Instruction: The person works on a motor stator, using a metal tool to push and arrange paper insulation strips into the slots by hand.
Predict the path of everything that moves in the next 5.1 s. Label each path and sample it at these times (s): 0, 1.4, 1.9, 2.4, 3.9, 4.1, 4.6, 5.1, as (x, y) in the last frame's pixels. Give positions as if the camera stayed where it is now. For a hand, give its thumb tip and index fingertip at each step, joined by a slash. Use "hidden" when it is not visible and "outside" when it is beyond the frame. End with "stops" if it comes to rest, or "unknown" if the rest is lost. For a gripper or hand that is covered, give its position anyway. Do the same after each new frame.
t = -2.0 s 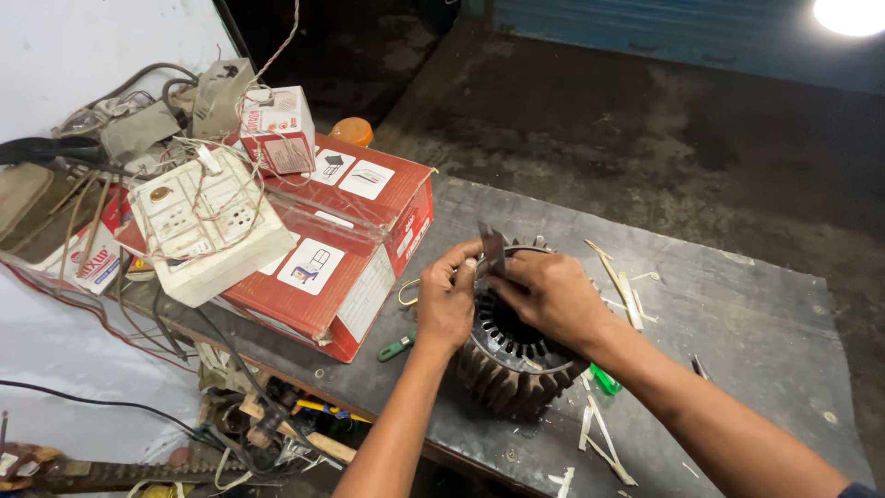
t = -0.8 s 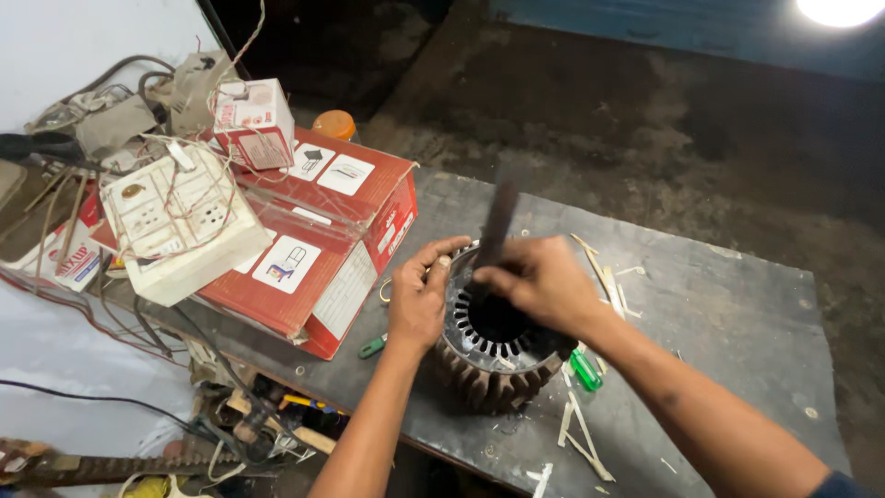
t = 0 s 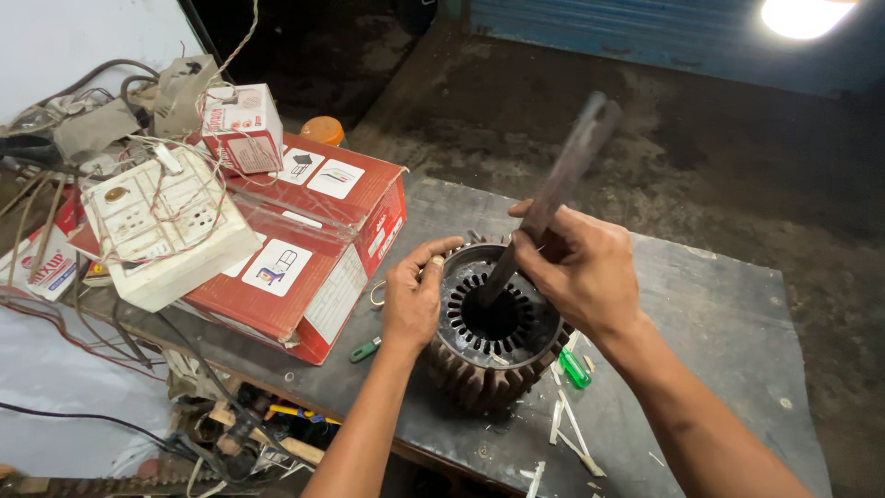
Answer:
long flat metal blade: (546, 205) (518, 238) (526, 222) (665, 170) (652, 314) (654, 317) (640, 315) (646, 322)
right hand: (519, 243)/(520, 216) (493, 260)/(505, 248) (506, 245)/(513, 231) (650, 148)/(620, 159) (560, 302)/(526, 276) (566, 302)/(533, 280) (556, 301)/(517, 273) (555, 302)/(522, 277)

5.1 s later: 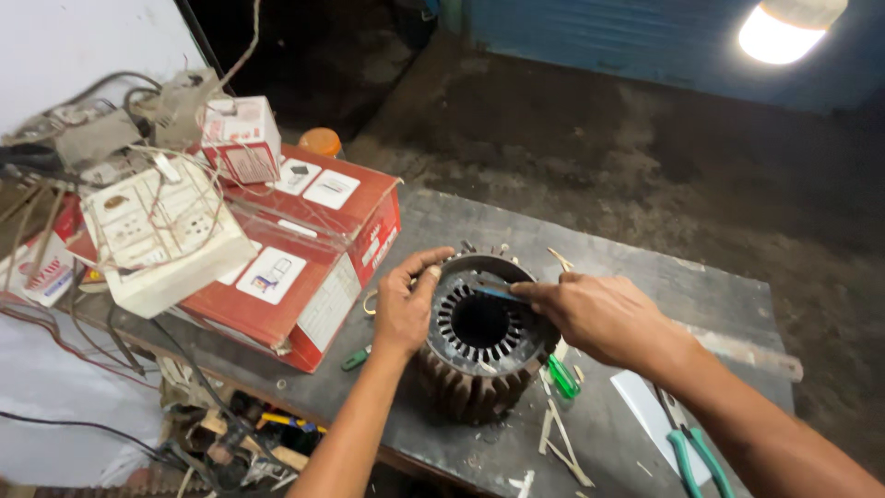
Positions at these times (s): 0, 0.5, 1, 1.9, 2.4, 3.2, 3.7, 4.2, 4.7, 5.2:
long flat metal blade: (633, 328) (613, 317) (612, 315) (610, 349) (606, 361) (605, 371) (604, 374) (603, 366) stops
right hand: (545, 308)/(513, 284) (528, 303)/(511, 283) (526, 305)/(497, 280) (502, 307)/(481, 278) (488, 304)/(475, 279) (493, 316)/(472, 286) (492, 318)/(467, 287) (495, 321)/(472, 288) (494, 326)/(460, 290) (492, 338)/(459, 306)

